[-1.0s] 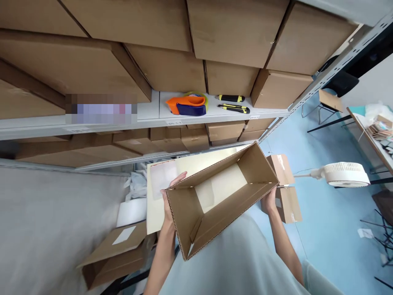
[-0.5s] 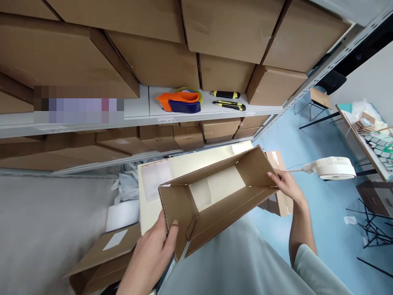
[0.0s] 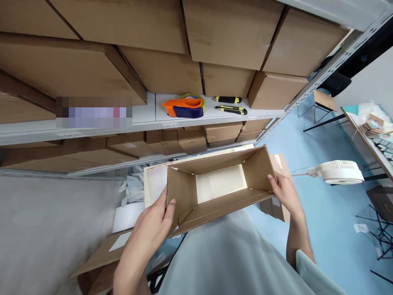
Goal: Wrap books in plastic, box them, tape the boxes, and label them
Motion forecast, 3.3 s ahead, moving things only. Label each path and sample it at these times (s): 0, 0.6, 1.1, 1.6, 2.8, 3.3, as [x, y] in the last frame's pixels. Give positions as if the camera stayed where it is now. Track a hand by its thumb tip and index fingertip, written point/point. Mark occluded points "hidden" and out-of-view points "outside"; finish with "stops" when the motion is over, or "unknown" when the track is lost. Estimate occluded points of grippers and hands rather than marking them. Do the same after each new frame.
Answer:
long brown cardboard box: [219, 188] [224, 187] [226, 185] [225, 184] [221, 184] [221, 185]
left hand: [173, 198]/[175, 187] [187, 207]/[188, 192] [205, 198]/[196, 178] [210, 176]/[195, 154] [194, 189]/[176, 162] [190, 190]/[188, 184]
right hand: [268, 175]/[273, 186] [270, 168]/[266, 165] [270, 167]/[266, 166] [268, 171]/[265, 172] [250, 176]/[265, 148] [255, 175]/[257, 170]

